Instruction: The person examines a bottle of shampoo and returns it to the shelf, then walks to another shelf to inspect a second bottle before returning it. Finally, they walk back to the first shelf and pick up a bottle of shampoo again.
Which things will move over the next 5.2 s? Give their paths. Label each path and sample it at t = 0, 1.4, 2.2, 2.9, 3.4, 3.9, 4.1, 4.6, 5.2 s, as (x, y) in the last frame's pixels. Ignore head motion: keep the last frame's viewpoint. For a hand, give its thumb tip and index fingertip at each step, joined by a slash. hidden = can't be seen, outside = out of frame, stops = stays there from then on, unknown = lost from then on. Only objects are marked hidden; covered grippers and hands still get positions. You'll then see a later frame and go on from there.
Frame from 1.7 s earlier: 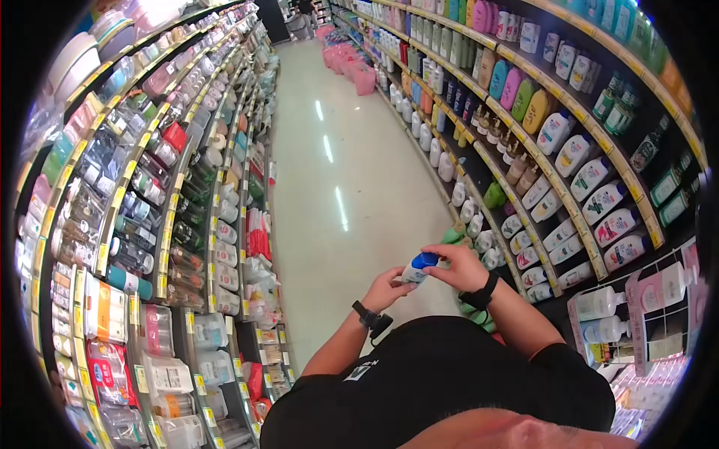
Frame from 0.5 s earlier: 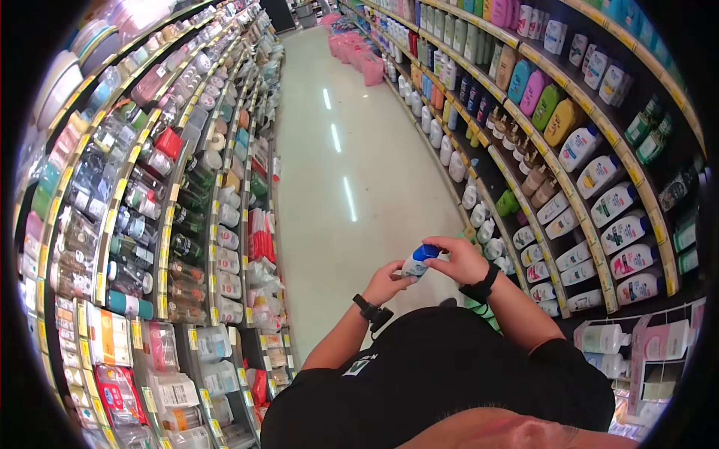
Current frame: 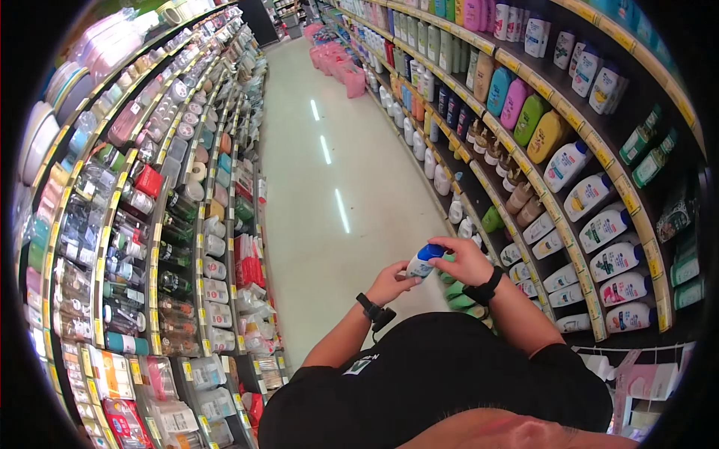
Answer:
white shampoo bottle with blue cap and green label: (424, 262) (407, 196) (394, 184) (460, 151) (489, 133) (522, 122) (533, 119) (552, 109) (559, 111)
left hand: (418, 279)/(417, 266) (403, 214)/(404, 206) (385, 201)/(392, 193) (442, 171)/(456, 160) (467, 158)/(481, 143) (500, 146)/(512, 132) (510, 143)/(521, 130) (527, 129)/(541, 120) (531, 131)/(548, 123)
right hand: (434, 263)/(430, 244) (412, 190)/(414, 175) (395, 179)/(402, 166) (472, 136)/(480, 127) (503, 117)/(510, 107) (536, 110)/(543, 99) (547, 106)/(553, 96) (575, 95)/(576, 89) (578, 95)/(583, 90)

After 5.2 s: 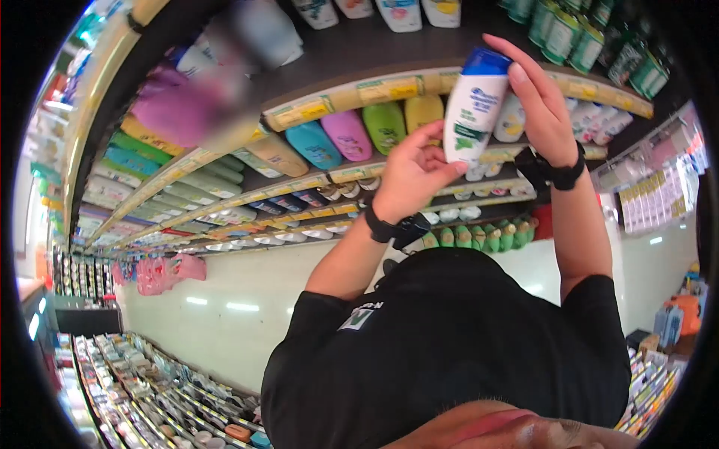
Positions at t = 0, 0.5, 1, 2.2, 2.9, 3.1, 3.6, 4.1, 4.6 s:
white shampoo bottle with blue cap and green label: (475, 107) (462, 97) (468, 92) (522, 124) (513, 127) (510, 127) (506, 133) (504, 141) (488, 134)
left hand: (462, 168)/(450, 124) (451, 159)/(437, 113) (455, 152)/(440, 108) (497, 171)/(491, 131) (491, 173)/(486, 137) (490, 173)/(483, 135) (484, 176)/(479, 140) (483, 179)/(484, 150) (469, 176)/(467, 144)
right hand: (511, 68)/(488, 42) (484, 72)/(475, 29) (487, 82)/(492, 22) (541, 129)/(555, 70) (531, 131)/(538, 74) (528, 130)/(535, 75) (526, 137)/(535, 82) (524, 145)/(532, 95) (505, 136)/(511, 88)

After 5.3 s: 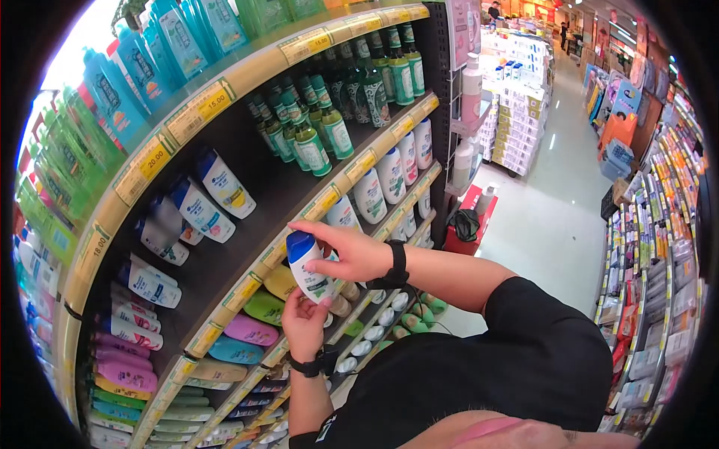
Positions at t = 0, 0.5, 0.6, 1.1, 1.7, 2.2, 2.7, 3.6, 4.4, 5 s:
white shampoo bottle with blue cap and green label: (310, 267) (306, 276) (305, 277) (300, 277) (292, 274) (281, 262) (282, 263) (280, 242) (263, 242) (245, 218)
left hand: (327, 302)/(309, 282) (327, 307)/(308, 289) (328, 308)/(309, 289) (320, 309)/(299, 293) (317, 311)/(298, 291) (307, 298)/(290, 275) (311, 297)/(296, 273) (312, 281)/(290, 262) (298, 274)/(274, 252) (280, 262)/(250, 233)
right hand: (312, 268)/(291, 225) (307, 276)/(283, 233) (307, 278)/(283, 235) (299, 282)/(277, 231) (289, 279)/(269, 226) (276, 224)/(263, 197) (274, 225)/(259, 197) (273, 195)/(257, 190) (248, 233)/(232, 184) (242, 193)/(221, 159)

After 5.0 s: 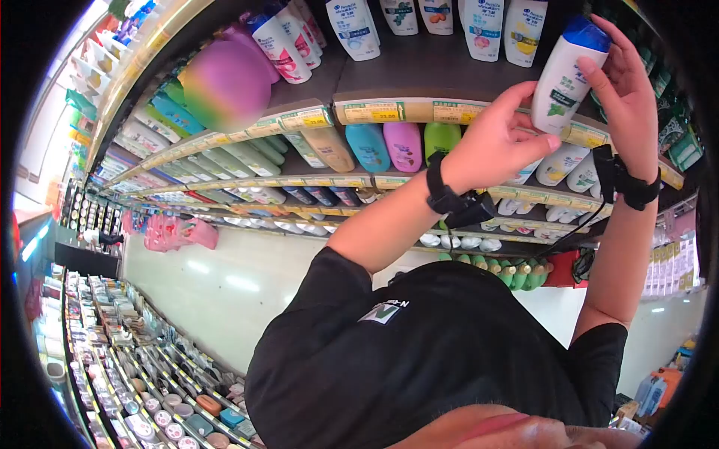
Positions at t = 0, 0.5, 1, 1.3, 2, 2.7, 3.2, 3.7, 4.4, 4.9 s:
white shampoo bottle with blue cap and green label: (567, 79) (588, 54) (574, 38) (560, 34) (547, 20) (543, 17) (540, 14) (547, 22) stops
left hand: (554, 144)/(539, 87) (598, 89)/(583, 66) (572, 58)/(570, 62) (554, 42)/(555, 46) (555, 25)/(567, 25) (546, 18)/(560, 20) (544, 20)/(557, 21) (584, 58)/(607, 69) (469, 239)/(468, 226) (577, 149)/(573, 117)
right hand: (587, 64)/(589, 20) (598, 29)/outside (561, 5)/outside (551, 3)/outside outside outside outside (583, 13)/outside (578, 258)/(577, 246) (595, 46)/(587, 16)

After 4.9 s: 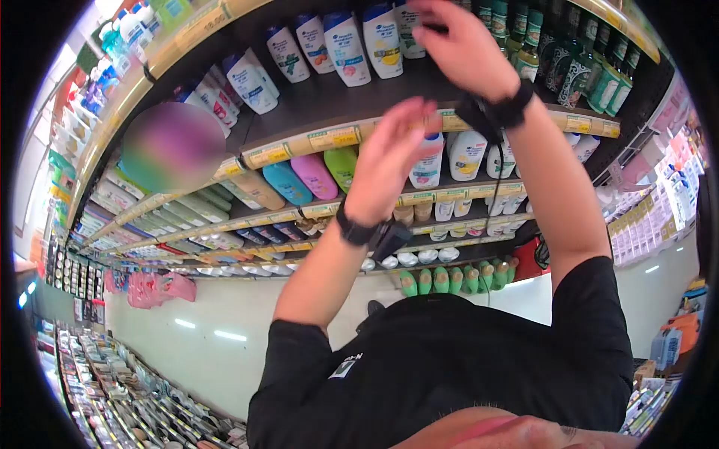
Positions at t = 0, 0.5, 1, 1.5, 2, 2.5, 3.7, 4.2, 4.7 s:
left hand: (418, 132)/(420, 105) (423, 37)/(431, 32) (423, 37)/(428, 34) (427, 35)/(430, 36) (431, 37)/(434, 35) (404, 56)/(421, 56) (375, 270)/(376, 265) (446, 315)/(448, 305) (528, 362)/(533, 351)
right hand: (419, 30)/(412, 6) (406, 2)/outside (408, 2)/outside outside outside (408, 0)/outside (488, 311)/(492, 301) (527, 364)/(531, 355) (553, 410)/(560, 403)

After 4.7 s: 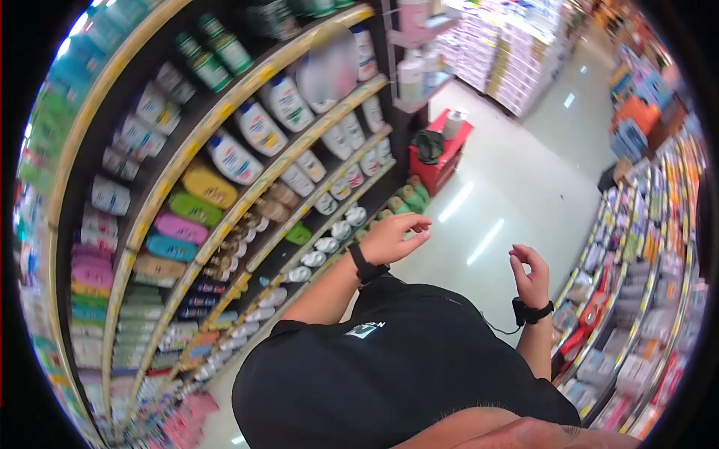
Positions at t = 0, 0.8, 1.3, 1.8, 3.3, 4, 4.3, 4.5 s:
left hand: (427, 236)/(428, 224) (480, 160)/(481, 158) (476, 146)/(476, 146) (512, 137)/(509, 137) (554, 92)/(553, 93) (518, 76)/(517, 78) (522, 73)/(521, 75) (524, 66)/(522, 68)
right hand: (515, 258)/(516, 247) (539, 196)/(541, 191) (540, 189)/(543, 184) (580, 159)/(580, 154) (597, 131)/(598, 129) (567, 86)/(567, 86) (567, 83)/(567, 82) (573, 80)/(573, 79)

